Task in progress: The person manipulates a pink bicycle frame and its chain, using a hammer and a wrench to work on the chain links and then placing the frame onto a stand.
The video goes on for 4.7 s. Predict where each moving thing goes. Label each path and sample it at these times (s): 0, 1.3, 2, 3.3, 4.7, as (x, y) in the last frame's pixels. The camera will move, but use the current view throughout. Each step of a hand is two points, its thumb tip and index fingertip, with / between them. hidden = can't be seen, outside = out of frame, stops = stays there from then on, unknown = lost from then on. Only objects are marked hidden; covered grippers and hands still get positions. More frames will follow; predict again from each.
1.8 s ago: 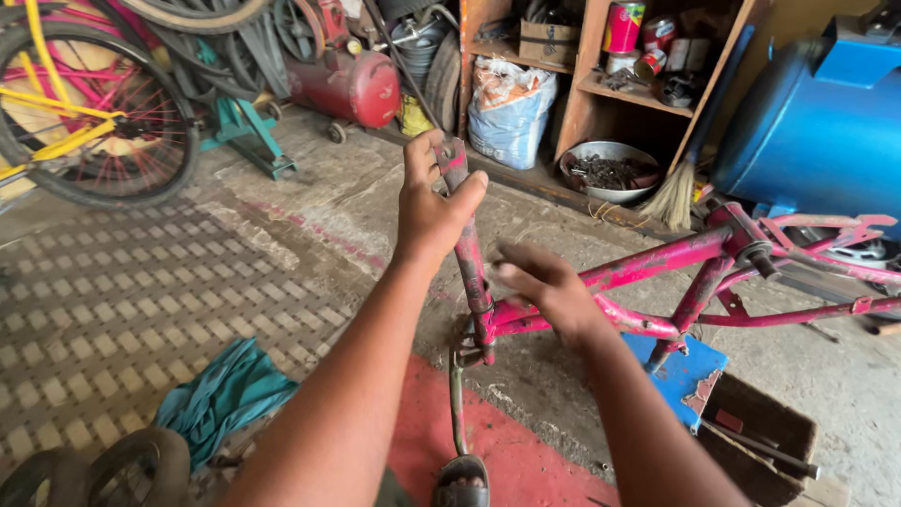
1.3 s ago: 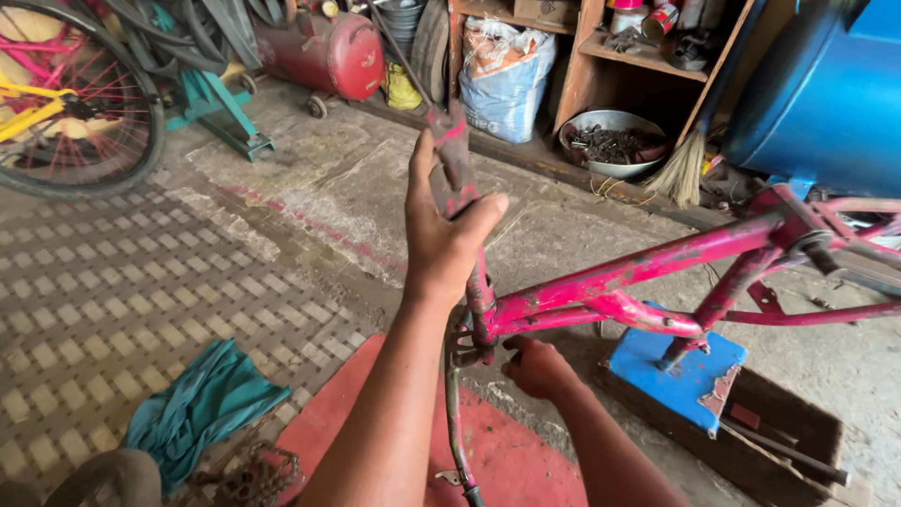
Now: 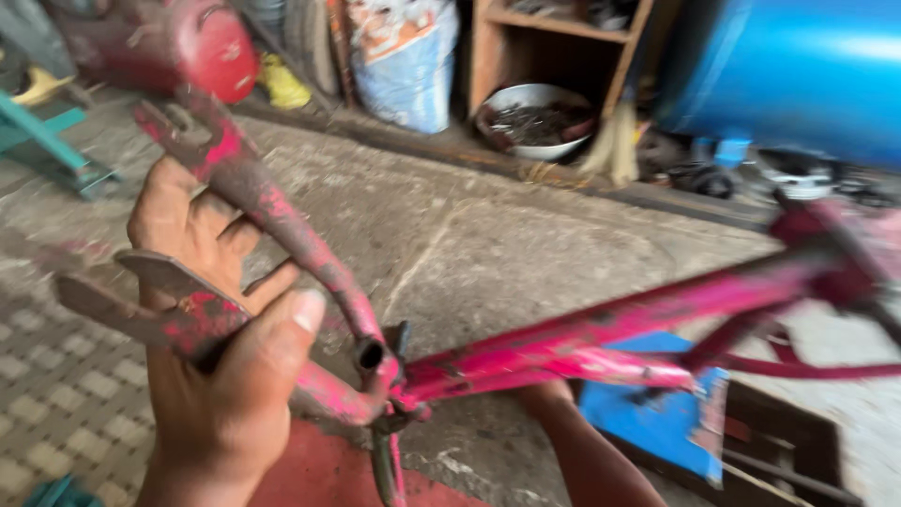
pink bicycle frame: (619, 321) (551, 301) (553, 291) (548, 291) (559, 284)
left hand: (291, 316)/(185, 149) (787, 381)/(735, 230) (721, 336)/(771, 225) (723, 339)/(774, 244) (723, 343)/(763, 241)
right hand: (516, 391)/(506, 375) outside outside outside outside

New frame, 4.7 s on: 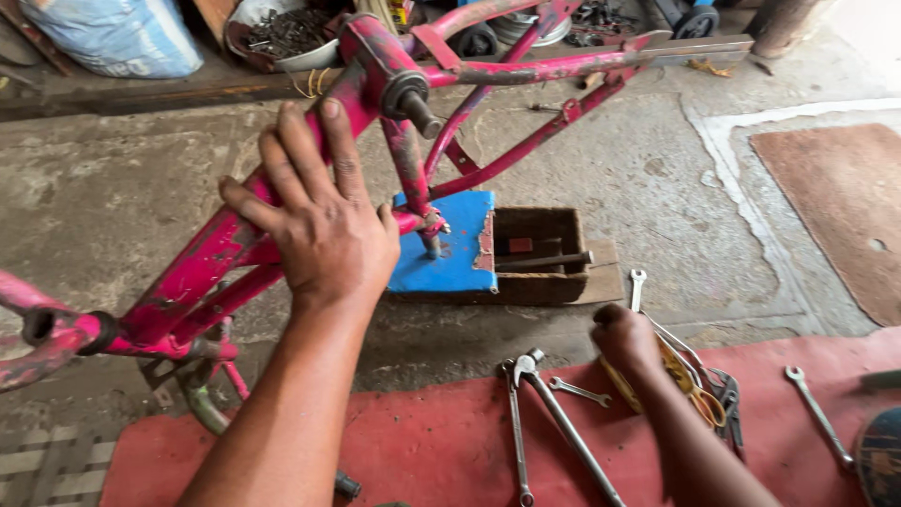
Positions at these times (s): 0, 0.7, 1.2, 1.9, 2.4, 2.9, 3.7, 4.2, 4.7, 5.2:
pink bicycle frame: (268, 197) (264, 200) (264, 202) (255, 198) (362, 162) stops
yellow tub of small parts: (650, 377) (650, 377) (650, 377) (650, 377) (650, 377) (650, 377) (641, 353) (634, 355) (641, 349) (624, 364)
yellow-handled scissors: (700, 399) (700, 399) (700, 399) (700, 399) (700, 399) (700, 399) (699, 396) (711, 399) (667, 381) (669, 378)
steel hammer: (563, 422) (562, 407) (539, 399) (586, 424) (741, 484) hidden hidden hidden hidden hidden
long combination wrench: (517, 434) (517, 434) (517, 434) (610, 476) hidden hidden hidden hidden hidden hidden
small open-ended wrench: (579, 392) (549, 370) (534, 378) (579, 398) hidden hidden hidden hidden hidden hidden
thin light blue stick: (630, 322) (630, 322) (630, 322) (630, 322) (630, 322) (630, 322) (630, 322) (630, 322) (630, 322) (629, 342)
blue-handled pliers: (691, 451) (691, 451) (691, 451) (691, 451) (782, 457) (771, 373) stops
left hand: (382, 203)/(324, 103) (393, 207)/(329, 110) (391, 210)/(328, 112) (396, 218)/(320, 114) (662, 375)/(639, 309) (621, 379)/(607, 335) (632, 367)/(618, 324) (637, 342)/(618, 307) (639, 346)/(619, 311) (651, 244)/(646, 240)
right hand: (594, 325)/(596, 312) (529, 390)/(557, 371) (521, 398)/(541, 381) (580, 421)/(575, 420) (760, 479)/(782, 466) (666, 364)/(672, 347) (651, 369)/(660, 356) (643, 359)/(646, 359) (660, 365)/(656, 360) (619, 371)/(665, 323)

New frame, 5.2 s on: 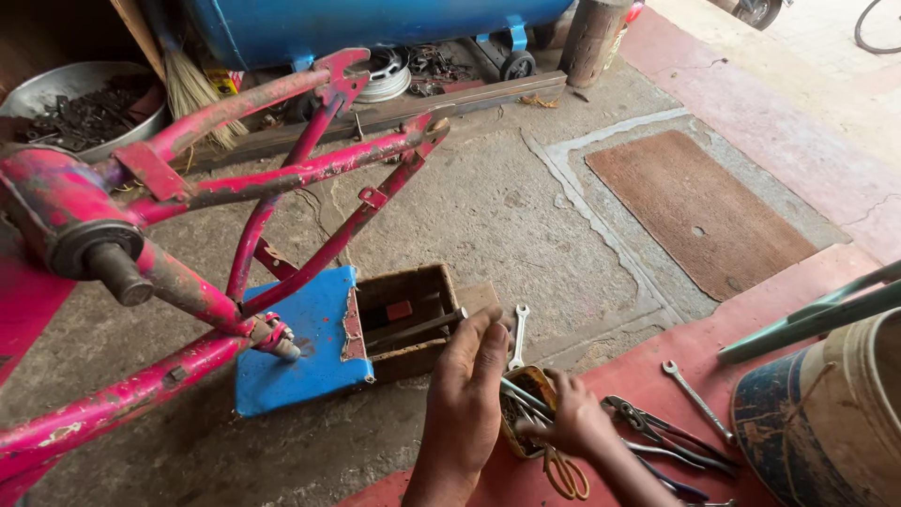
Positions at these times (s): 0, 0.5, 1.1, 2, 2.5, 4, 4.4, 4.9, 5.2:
yellow tub of small parts: (528, 411) (513, 341) (380, 349) (321, 416) (301, 409) (409, 317) (395, 333) stops
yellow-handled scissors: (556, 459) (521, 349) (368, 340) (384, 412) (372, 404) hidden (400, 323) stops
shiny open-ended wrench: (520, 335) (520, 335) (520, 335) (520, 335) (520, 335) hidden (508, 350) (530, 349) (601, 385)
thin light blue stick: (524, 394) (499, 330) (341, 317) (290, 410) (278, 396) hidden (358, 330) (358, 330) hidden
left hand: (497, 327)/(500, 309) (298, 340)/(314, 329) (370, 348)/(356, 363) (282, 445)/(294, 428) (273, 441)/(280, 425) (325, 366)/(321, 368) (339, 353)/(346, 350) (360, 346)/(367, 341) (365, 350)/(373, 345)
right hand: (521, 429)/(553, 363) (519, 380)/(535, 302) (406, 382)/(380, 299) (424, 316)/(418, 313) (410, 327)/(413, 328) (418, 344)/(376, 288) (498, 295)/(504, 296) (529, 374)/(535, 378) (597, 416)/(613, 410)

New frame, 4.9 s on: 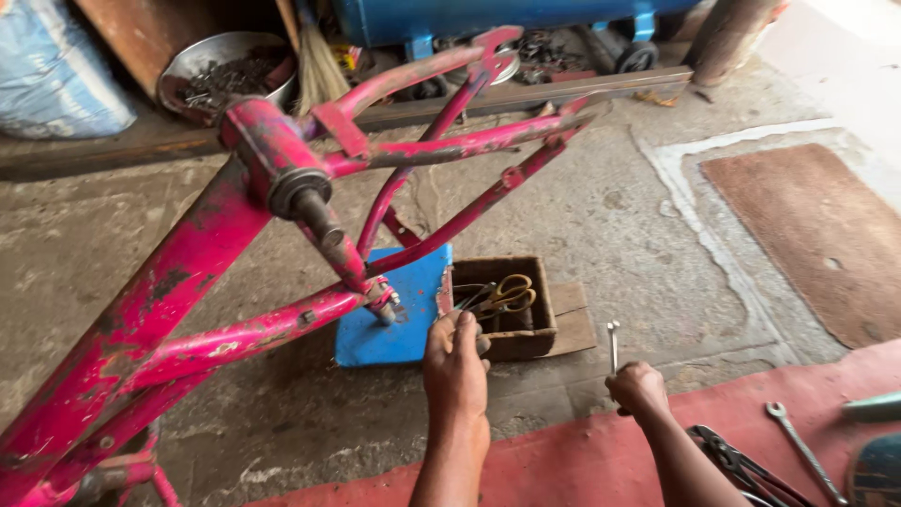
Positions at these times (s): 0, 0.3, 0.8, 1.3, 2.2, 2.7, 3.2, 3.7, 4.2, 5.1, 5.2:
pink bicycle frame: (169, 275) (169, 275) (169, 275) (99, 336) (109, 333) (120, 326) (85, 346) (36, 353) (56, 348) hidden hidden
shiny open-ended wrench: (614, 352) (689, 404) hidden hidden hidden hidden hidden hidden hidden hidden hidden
left hand: (466, 316)/(469, 313) (475, 320)/(479, 317) outside unknown
right hand: (612, 377)/(617, 382) (684, 434)/(702, 432) (502, 246)/(516, 211) (315, 171)/(317, 249) (213, 203)/(313, 170) (231, 156)/(304, 215) (205, 191)/(306, 183) (247, 151)/(318, 184) (323, 118)/(357, 157) unknown

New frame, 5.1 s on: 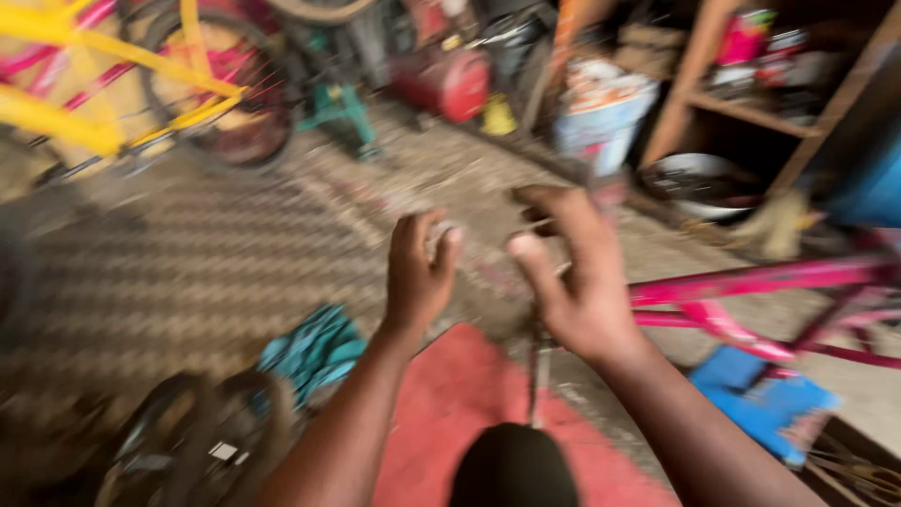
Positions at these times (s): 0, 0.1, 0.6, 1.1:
teal cloth: (310, 352) (310, 352) (310, 352) (302, 292)
left hand: (454, 235)/(442, 214) (400, 277)/(385, 274) (359, 370)/(343, 385) (330, 255)/(333, 262)
right hand: (518, 241)/(521, 195) (425, 264)/(424, 232) (375, 315)/(381, 283) (385, 276)/(397, 250)

